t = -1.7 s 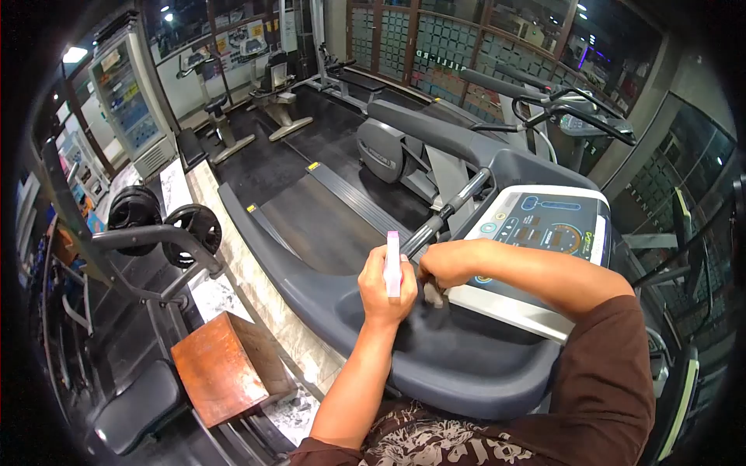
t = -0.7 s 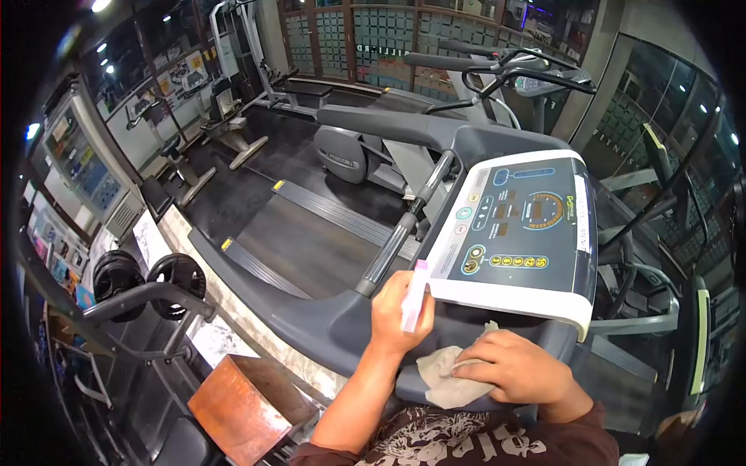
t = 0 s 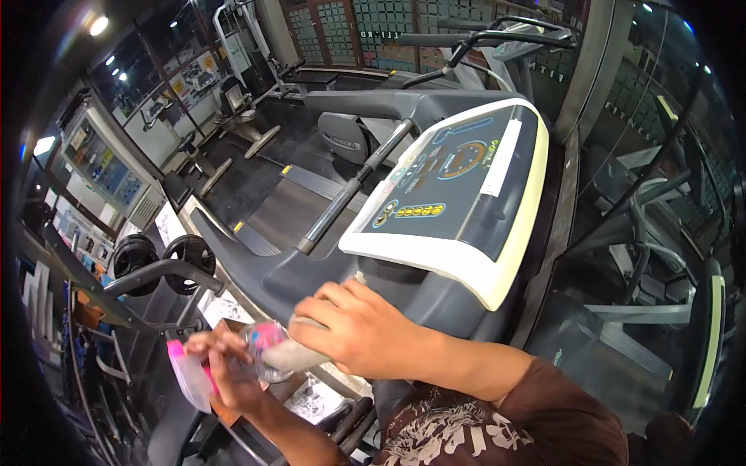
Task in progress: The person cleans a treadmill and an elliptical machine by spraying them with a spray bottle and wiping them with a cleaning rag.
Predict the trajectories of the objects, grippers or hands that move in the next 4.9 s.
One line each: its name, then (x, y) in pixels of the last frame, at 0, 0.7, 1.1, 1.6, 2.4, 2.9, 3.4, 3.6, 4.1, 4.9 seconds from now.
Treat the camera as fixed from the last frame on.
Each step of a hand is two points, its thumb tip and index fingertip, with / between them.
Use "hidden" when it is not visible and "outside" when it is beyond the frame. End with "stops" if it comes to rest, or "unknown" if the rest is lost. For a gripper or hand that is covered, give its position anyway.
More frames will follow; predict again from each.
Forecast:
clear spray bottle with pink nozzle: (221, 361) (369, 398) (373, 396) (369, 393) (378, 396) (378, 395) (312, 389) (266, 361) (219, 313) (177, 297)
beige cleaning rag: (298, 349) (431, 336) (558, 300) (507, 281) (542, 116) (544, 150) (443, 326) (401, 332) (331, 309) (256, 291)
left hand: (212, 353)/(197, 337) (388, 389)/(385, 386) (391, 388)/(385, 387) (387, 385)/(383, 386) (400, 388)/(395, 385) (394, 388)/(393, 385) (341, 395)/(338, 383) (291, 369)/(294, 356) (233, 323)/(236, 309) (187, 298)/(187, 289)
right hand: (329, 346)/(302, 330) (436, 381)/(422, 374) (535, 332)/(557, 303) (495, 326)/(496, 297) (547, 123)/(545, 113) (546, 153)/(550, 146) (442, 359)/(440, 335) (400, 363)/(390, 337) (331, 342)/(317, 309) (243, 308)/(237, 283)

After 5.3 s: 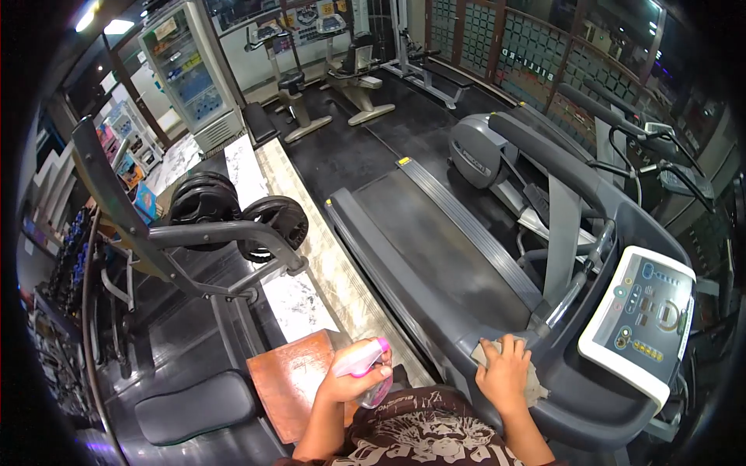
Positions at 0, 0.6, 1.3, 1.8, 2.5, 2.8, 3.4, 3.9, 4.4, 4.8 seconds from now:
clear spray bottle with pink nozzle: (362, 365) (314, 313) (326, 192) (303, 186) (278, 157) (292, 162) (329, 217) stops
beige cleaning rag: (513, 370) (473, 322) (430, 254) (410, 235) (358, 185) (341, 175) (345, 183) (368, 215) (335, 203) (349, 221)
left hand: (389, 371)/(386, 356) (333, 317)/(328, 306) (339, 197)/(338, 193) (316, 190)/(314, 186) (289, 158)/(288, 157) (300, 161)/(298, 161) (334, 214)/(333, 216) (337, 219)/(336, 221) (331, 220)/(329, 220) (331, 219)/(330, 219)
right hand: (482, 366)/(485, 341) (448, 325)/(446, 299) (406, 262)/(411, 244) (390, 241)/(394, 225) (343, 189)/(350, 180) (332, 178)/(340, 171) (340, 185)/(347, 190) (367, 215)/(370, 214) (337, 211)/(335, 205) (348, 227)/(346, 222)

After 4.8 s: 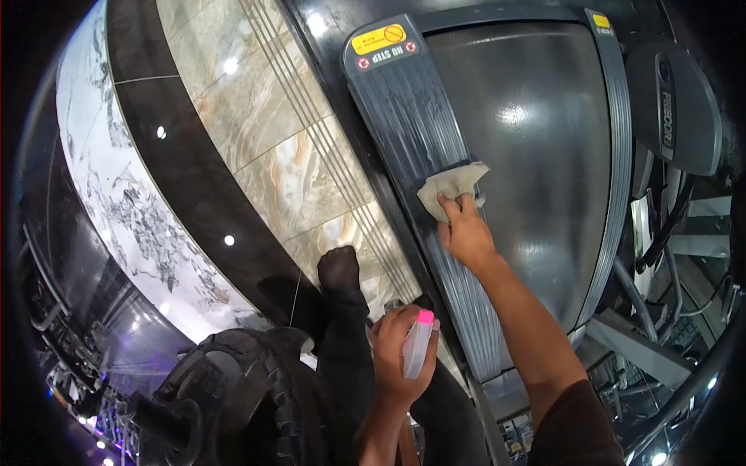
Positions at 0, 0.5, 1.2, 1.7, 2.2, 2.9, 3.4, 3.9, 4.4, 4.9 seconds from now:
clear spray bottle with pink nozzle: (415, 344) (395, 341) (414, 345) (415, 342) (415, 345) (423, 349) (434, 354) (439, 353) (446, 361) (446, 368)
beige cleaning rag: (451, 188) (430, 138) (413, 112) (437, 195) (449, 227) (458, 200) (465, 162) (470, 280) (452, 185) (489, 308)
left hand: (434, 323)/(422, 316) (413, 320)/(401, 312) (429, 324)/(418, 312) (429, 324)/(416, 311) (429, 324)/(418, 313) (437, 333)/(427, 324) (446, 338)/(438, 329) (446, 347)/(438, 327) (453, 351)/(454, 338) (454, 364)/(456, 347)
right hand: (442, 220)/(437, 190) (427, 178)/(420, 142) (407, 131)/(420, 107) (436, 210)/(446, 183) (445, 258)/(446, 233) (459, 220)/(467, 201) (460, 172)/(479, 151) (462, 300)/(462, 279) (439, 207)/(450, 180) (480, 315)/(490, 305)

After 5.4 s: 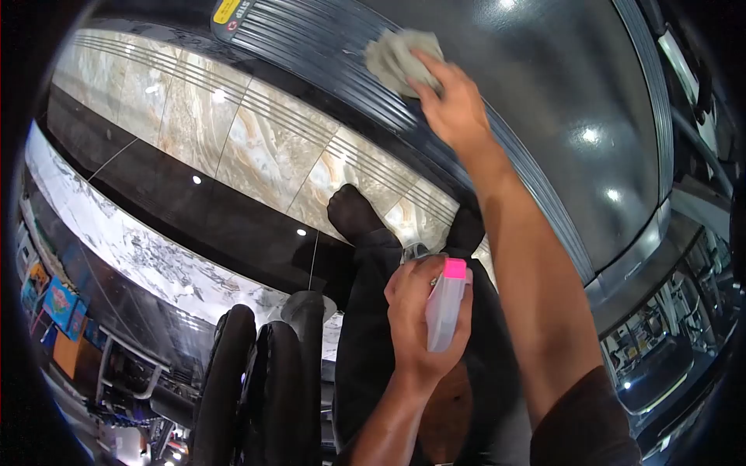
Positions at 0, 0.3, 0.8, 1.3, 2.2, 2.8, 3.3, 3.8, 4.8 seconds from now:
clear spray bottle with pink nozzle: (443, 303) (443, 297) (447, 299) (442, 291) (447, 302) (455, 304) (432, 294) (417, 285) (428, 348)
beige cleaning rag: (403, 61) (544, 211) (414, 65) (555, 238) (542, 200) (503, 140) (544, 222) (306, 84) (482, 280)
left hand: (464, 281)/(452, 264) (461, 270)/(442, 263) (466, 287)/(448, 255) (461, 274)/(442, 253) (476, 281)/(465, 274) (477, 286)/(468, 278) (451, 277)/(436, 255) (435, 255)/(424, 251) (453, 336)/(439, 332)
right hand: (419, 85)/(419, 52) (542, 229)/(550, 210) (413, 88)/(409, 58) (554, 249)/(559, 233) (532, 229)/(534, 209) (478, 145)/(491, 127) (533, 240)/(533, 222) (337, 117)/(313, 91) (497, 311)/(496, 283)

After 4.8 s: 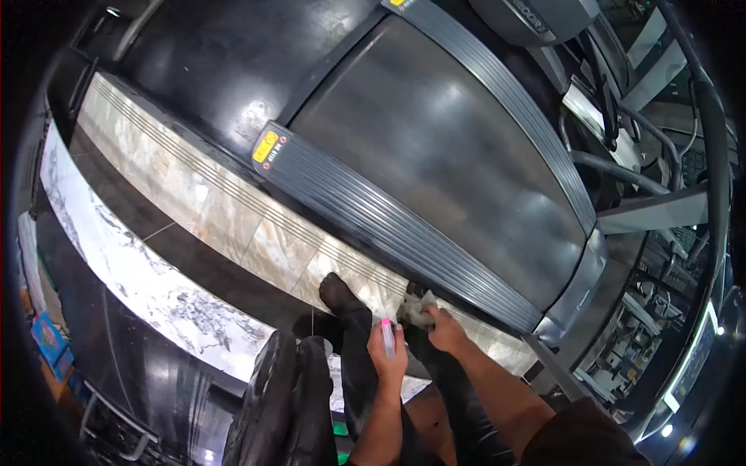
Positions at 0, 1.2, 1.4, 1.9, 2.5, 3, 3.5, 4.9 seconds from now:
clear spray bottle with pink nozzle: (388, 337) hidden hidden hidden hidden hidden hidden (263, 37)
beige cleaning rag: (417, 310) outside outside (603, 373) hidden hidden hidden (309, 72)
right hand: (431, 326)/(426, 310) outside/(578, 458) outside/(615, 433) (603, 376)/(618, 354) unknown

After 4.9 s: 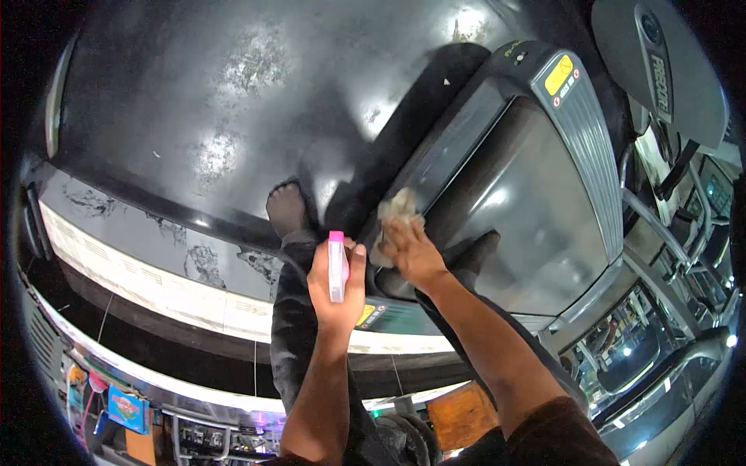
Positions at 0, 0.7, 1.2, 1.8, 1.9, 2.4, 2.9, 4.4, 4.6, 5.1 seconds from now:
clear spray bottle with pink nozzle: (337, 267) (317, 247) (330, 254) (329, 256) (327, 257) (315, 250) (323, 246) (336, 251) (338, 252) (378, 268)
beige cleaning rag: (397, 218) (381, 249) (470, 110) (423, 97) (481, 62) (371, 242) (450, 93) (573, 22) (577, 67) (610, 80)
left hand: (358, 249)/(352, 249) (337, 230)/(329, 226) (352, 236)/(340, 230) (348, 240)/(338, 235) (348, 240)/(336, 236) (333, 231)/(326, 227) (343, 230)/(335, 225) (358, 235)/(350, 232) (360, 236)/(351, 232) (398, 258)/(393, 258)
right hand: (397, 254)/(386, 244) (386, 279)/(375, 266) (474, 149)/(456, 124) (452, 130)/(430, 105) (478, 92)/(465, 75) (365, 282)/(354, 273) (453, 123)/(443, 107) (587, 60)/(584, 26) (569, 97)/(581, 63) (604, 107)/(612, 78)

